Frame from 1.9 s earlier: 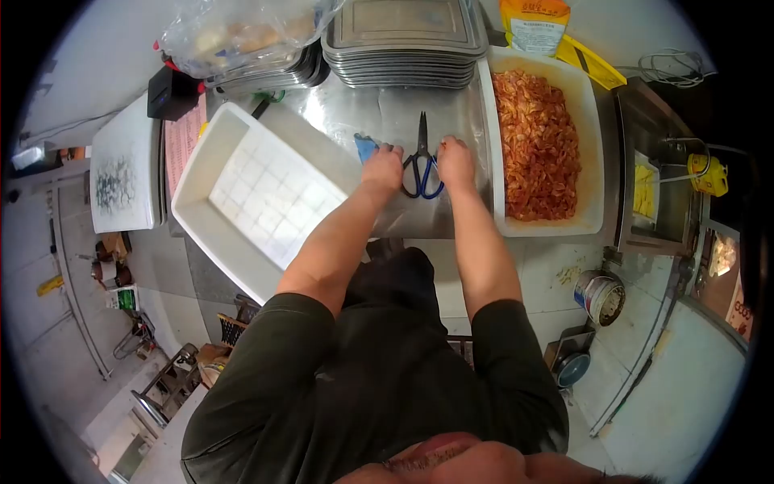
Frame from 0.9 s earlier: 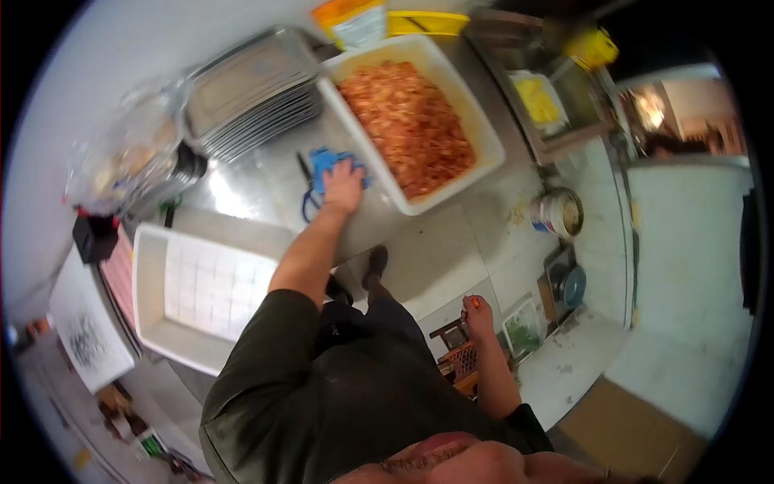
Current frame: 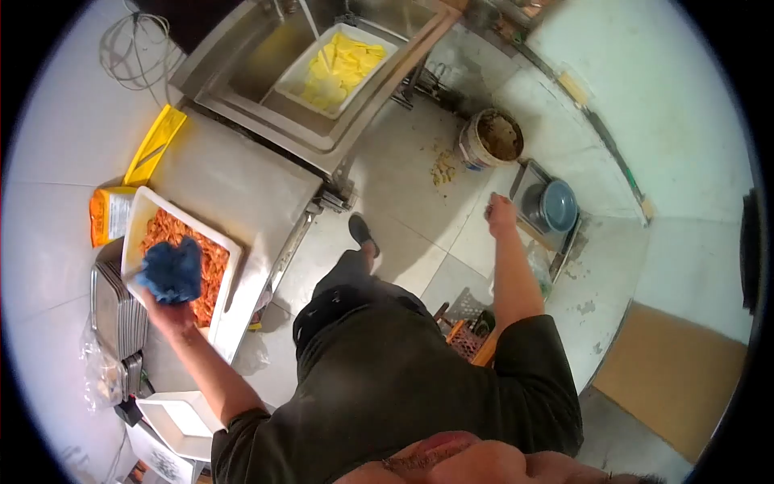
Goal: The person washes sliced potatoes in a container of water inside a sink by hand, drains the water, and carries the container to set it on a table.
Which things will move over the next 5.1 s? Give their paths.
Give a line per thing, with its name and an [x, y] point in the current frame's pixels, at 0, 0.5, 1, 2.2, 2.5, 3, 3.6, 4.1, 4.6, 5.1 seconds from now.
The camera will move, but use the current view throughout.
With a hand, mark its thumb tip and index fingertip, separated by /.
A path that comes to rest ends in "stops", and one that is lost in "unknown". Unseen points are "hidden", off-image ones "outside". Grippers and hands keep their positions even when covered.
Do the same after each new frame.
blue cleaning cloth: [171, 270] [324, 132] [431, 77] outside stops
pile of yellow potato slices: [341, 68] [341, 68] [341, 68] [341, 68] [341, 68] [341, 68] [331, 79] [336, 74] [332, 77] [334, 82]
left hand: [144, 290]/[156, 261] [313, 75]/[320, 77] [441, 24]/[444, 24] [345, 96]/[349, 101] [314, 93]/[316, 98] [321, 88]/[324, 96] [330, 124]/[325, 131] [332, 86]/[315, 85] [336, 80]/[323, 77] [345, 65]/[324, 65]
right hand: [493, 193]/[495, 199] [540, 126]/[541, 128] [502, 66]/[504, 70] [410, 37]/[409, 39] [452, 13]/[451, 17] [377, 11]/[373, 7] [338, 83]/[325, 74] [338, 73]/[329, 75] [348, 68]/[335, 60] [337, 63]/[336, 58]

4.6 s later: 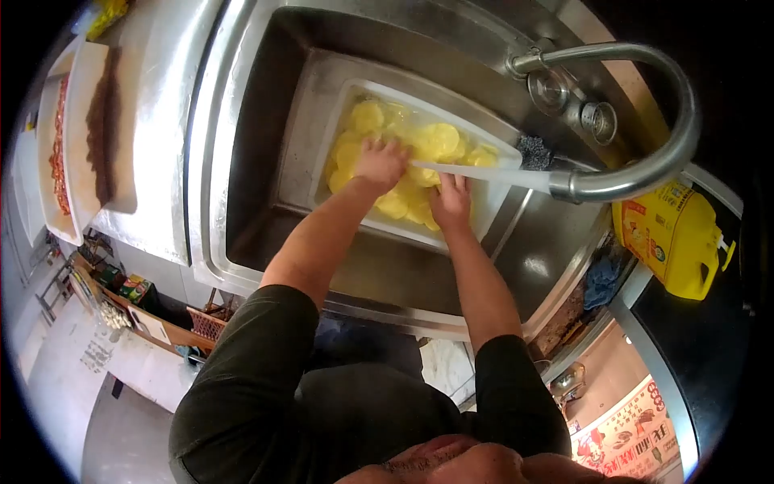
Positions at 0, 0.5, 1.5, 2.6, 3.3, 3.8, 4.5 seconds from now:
left hand: [400, 173]/[407, 146] [426, 189]/[429, 147] [400, 188]/[395, 150] [394, 161]/[390, 128] [384, 146]/[382, 140] [390, 157]/[389, 135] [384, 197]/[381, 153]
right hand: [426, 189]/[441, 163] [447, 157]/[460, 149] [417, 177]/[441, 152] [453, 164]/[465, 149] [451, 172]/[459, 162] [406, 161]/[414, 146] [422, 207]/[458, 176]

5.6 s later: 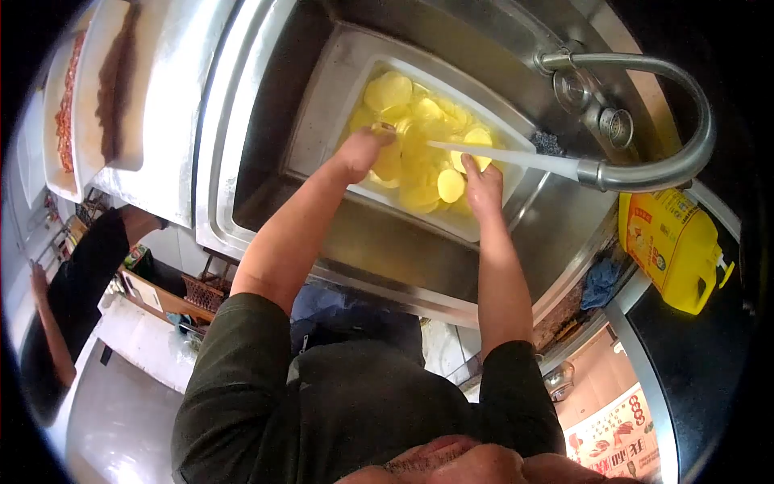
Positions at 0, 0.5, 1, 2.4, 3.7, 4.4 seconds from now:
left hand: [393, 138]/[397, 130] [416, 139]/[424, 116] [414, 132]/[411, 124] [401, 177]/[372, 152] [399, 156]/[384, 145] [417, 158]/[414, 144]
right hand: [465, 159]/[466, 158] [426, 197]/[441, 174] [464, 172]/[466, 164] [456, 191]/[479, 184] [440, 162]/[442, 162] [460, 161]/[467, 159]

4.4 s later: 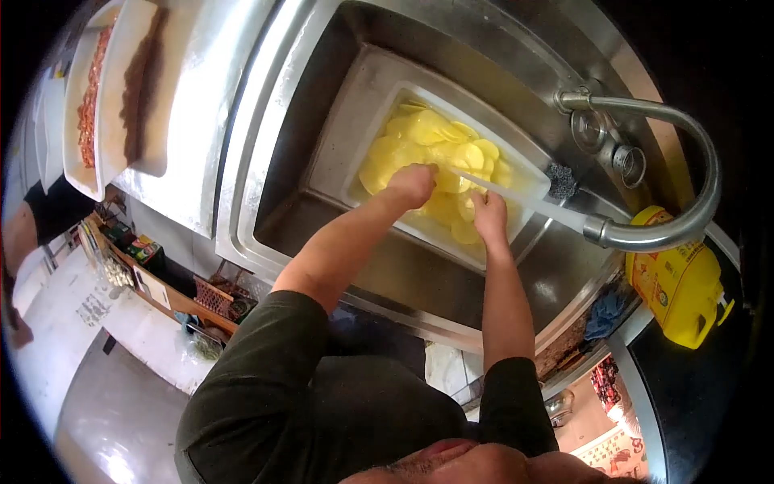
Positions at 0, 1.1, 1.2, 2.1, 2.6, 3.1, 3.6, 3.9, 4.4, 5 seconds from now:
pile of yellow potato slices: [438, 167] [441, 169] [442, 173] [456, 179] [445, 179] [456, 177] [448, 175] [450, 172] [446, 173] [444, 165]
left hand: [435, 187]/[433, 172] [434, 162]/[434, 128] [438, 181]/[444, 148] [432, 169]/[411, 126] [444, 173]/[442, 148] [424, 194]/[403, 155] [441, 178]/[436, 162] [409, 211]/[399, 165] [411, 176]/[415, 158] [416, 193]/[386, 165]
right hand: [476, 192]/[484, 189] [461, 188]/[468, 181] [477, 196]/[482, 185] [560, 169]/[559, 159] [490, 180]/[498, 171] [495, 207]/[514, 200] [474, 193]/[480, 182] [475, 227]/[498, 215] [465, 204]/[467, 195] [450, 221]/[477, 203]

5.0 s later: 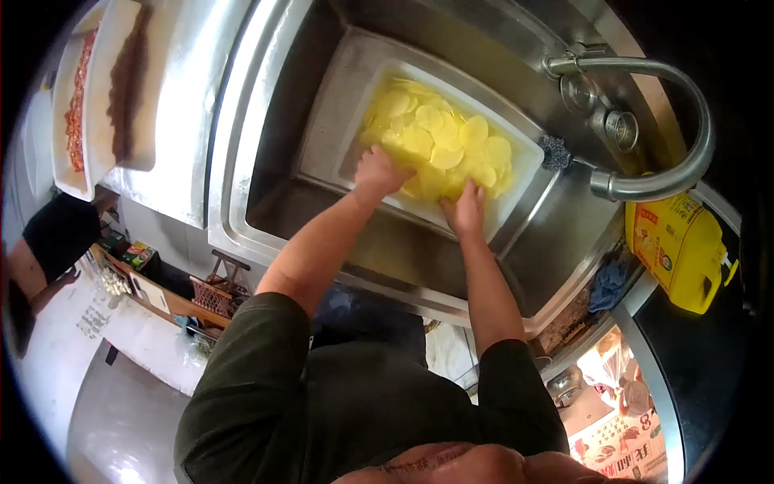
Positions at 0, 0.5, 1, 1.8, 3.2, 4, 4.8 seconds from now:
left hand: [409, 169]/[377, 144] [423, 152]/[418, 153] [424, 150]/[399, 120] [407, 156]/[400, 148] [415, 158]/[417, 127] [419, 162]/[401, 130] [436, 134]/[432, 111]
right hand: [445, 196]/[471, 177] [465, 174]/[464, 172] [470, 161]/[493, 161] [454, 182]/[459, 177] [449, 175]/[466, 172] [482, 168]/[508, 159] [468, 172]/[485, 155]

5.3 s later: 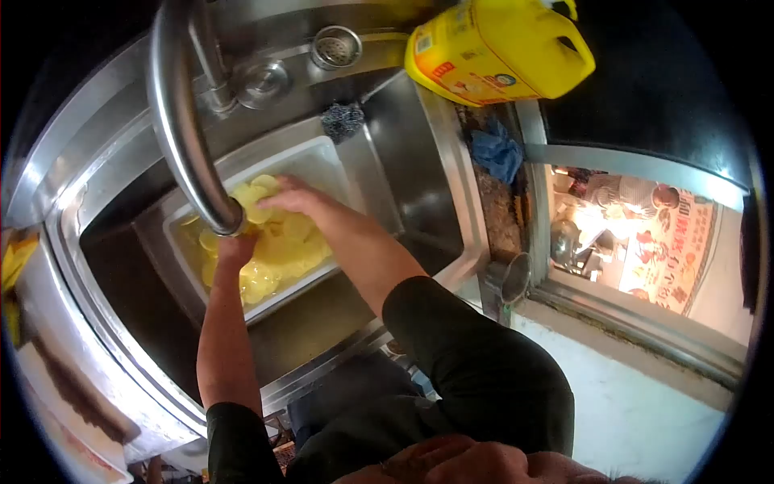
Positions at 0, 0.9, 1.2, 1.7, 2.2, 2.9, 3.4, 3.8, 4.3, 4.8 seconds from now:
pile of yellow potato slices: [266, 242] [247, 241] [259, 236] [257, 227] [261, 222] [251, 230] [255, 227] [249, 232] [250, 231] [255, 228]
left hand: [263, 233]/[245, 207] [239, 253]/[234, 258] [243, 259]/[236, 256] [249, 273]/[227, 269] [252, 269]/[250, 268] [267, 255]/[258, 254] [290, 258]/[265, 248] [262, 242]/[255, 237] [242, 258]/[239, 257] [229, 257]/[220, 260]
right hand: [260, 208]/[263, 186] [282, 228]/[285, 209] [297, 218]/[304, 204] [307, 222]/[308, 212] [293, 230]/[290, 218] [292, 234]/[295, 215] [308, 259]/[300, 229] [289, 236]/[289, 217] [290, 233]/[291, 223] [283, 226]/[297, 184]

